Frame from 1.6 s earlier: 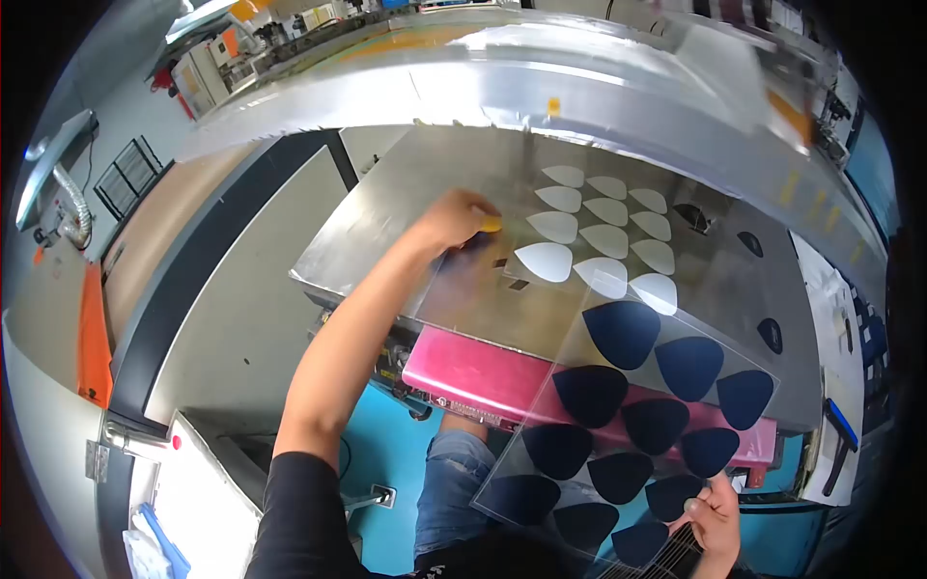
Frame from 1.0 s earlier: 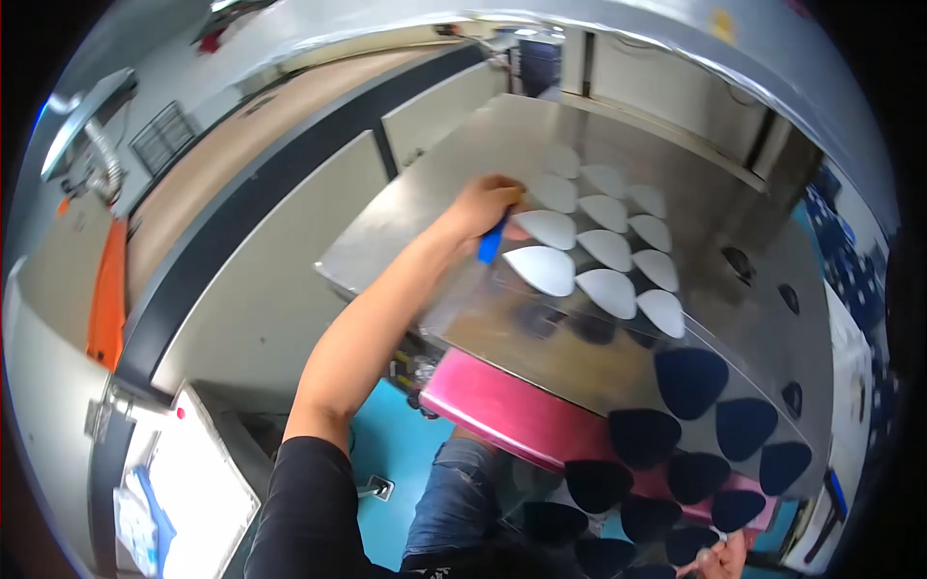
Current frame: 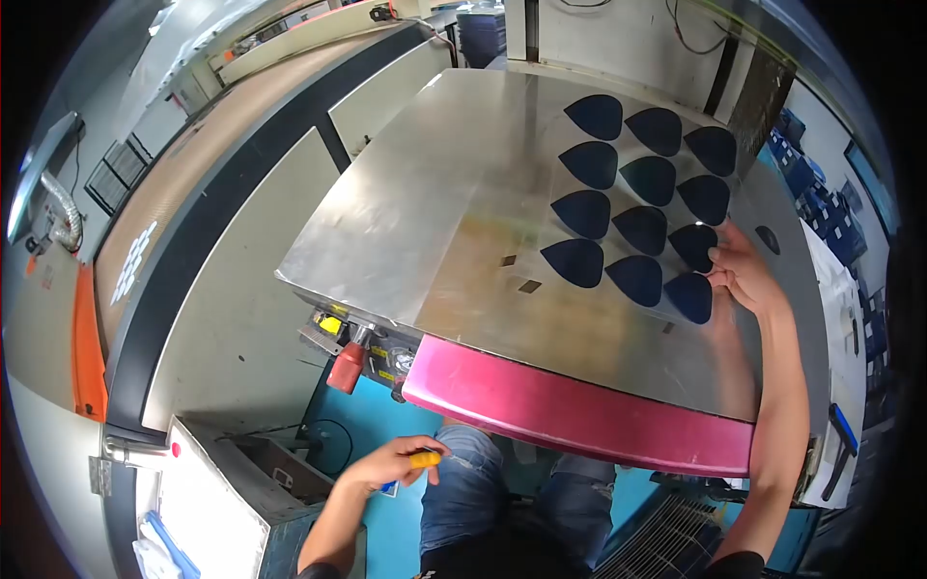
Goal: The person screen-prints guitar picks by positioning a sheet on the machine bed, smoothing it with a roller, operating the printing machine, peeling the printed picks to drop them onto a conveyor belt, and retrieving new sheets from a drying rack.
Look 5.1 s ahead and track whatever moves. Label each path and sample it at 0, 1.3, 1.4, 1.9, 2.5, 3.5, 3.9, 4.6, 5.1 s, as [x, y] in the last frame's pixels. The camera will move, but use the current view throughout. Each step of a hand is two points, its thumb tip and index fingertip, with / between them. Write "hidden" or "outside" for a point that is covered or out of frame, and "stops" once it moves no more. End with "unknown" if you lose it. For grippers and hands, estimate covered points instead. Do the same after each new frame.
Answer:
clear sheet of twelve pick shapes: [645, 204] [628, 223] stops
clear sheet of twelve pick shapes: hidden hidden hidden hidden hidden hidden outside outside [633, 524]
blue roller with black handle: [842, 433] [845, 442] [844, 409] [679, 231] [735, 275] [844, 432] stops
small blue hand tool: [388, 486] [454, 465] [457, 466] [453, 462] [456, 459] hidden hidden hidden hidden
left hand: [435, 459]/[447, 455] [478, 430]/[483, 440] [482, 428]/[486, 439] [473, 425]/[480, 433] [477, 421]/[488, 431] [511, 433]/[506, 436] [540, 445]/[531, 452] outside [533, 520]/[546, 505]
right hand: [714, 253]/[703, 219] [856, 445]/[853, 446] [858, 403]/[852, 401] [678, 190]/[683, 191] [749, 243]/[748, 233] [816, 519]/[818, 519] outside outside [670, 574]/[684, 532]

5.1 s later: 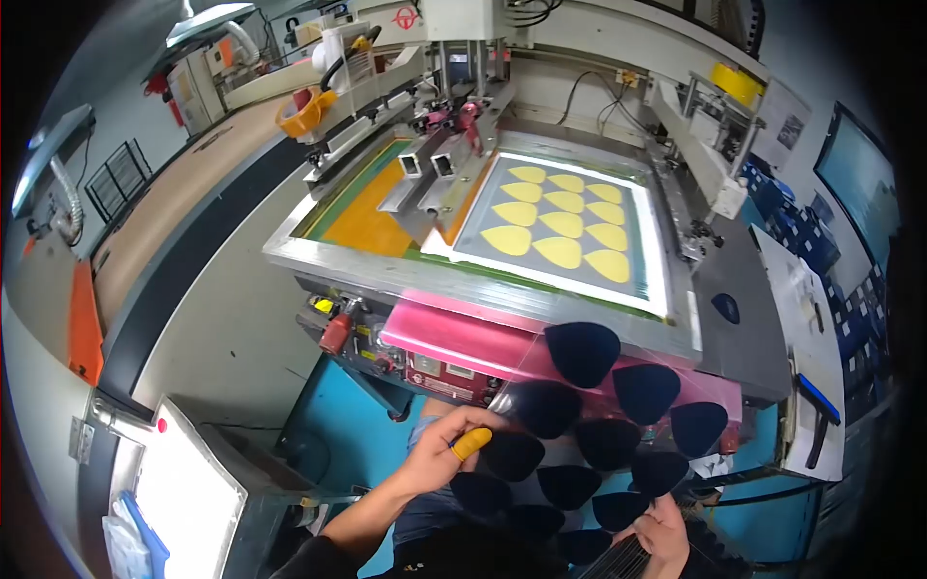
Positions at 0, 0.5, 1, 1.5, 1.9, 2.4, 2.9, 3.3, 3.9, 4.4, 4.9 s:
clear sheet of twelve pick shapes: [557, 222] [557, 222] [552, 210] [234, 198] [208, 203] [208, 203] [208, 203] [208, 203] hidden hidden hidden
clear sheet of twelve pick shapes: [587, 463] [597, 430] [622, 432] [605, 362] [597, 225] [573, 209] [561, 218] stops
blue roller with black handle: [817, 401] [817, 401] [817, 401] [817, 401] [817, 401] [817, 401] [817, 401] [816, 403] [705, 275] [478, 221] [677, 265]
small blue hand tool: hidden hidden [472, 215] [218, 264] [273, 340] [365, 411] [431, 452] stops
left hand: [485, 432]/[495, 421] [452, 230]/[458, 230] [498, 181]/[502, 188] [183, 236]/[185, 233] [281, 291]/[294, 289] [426, 444]/[435, 442] [464, 427]/[471, 432] [455, 433]/[466, 430] [471, 423]/[475, 430] [463, 421]/[467, 428] [463, 417]/[466, 428]
right hand: [640, 524]/[643, 478] [650, 467]/[649, 427] [666, 471]/[670, 444] [681, 407]/[681, 377] [648, 261]/[643, 240] [627, 235]/[617, 215] [620, 245]/[622, 223] [810, 387]/[817, 387] [716, 253]/[718, 242] [491, 187]/[501, 192] [687, 239]/[691, 233]

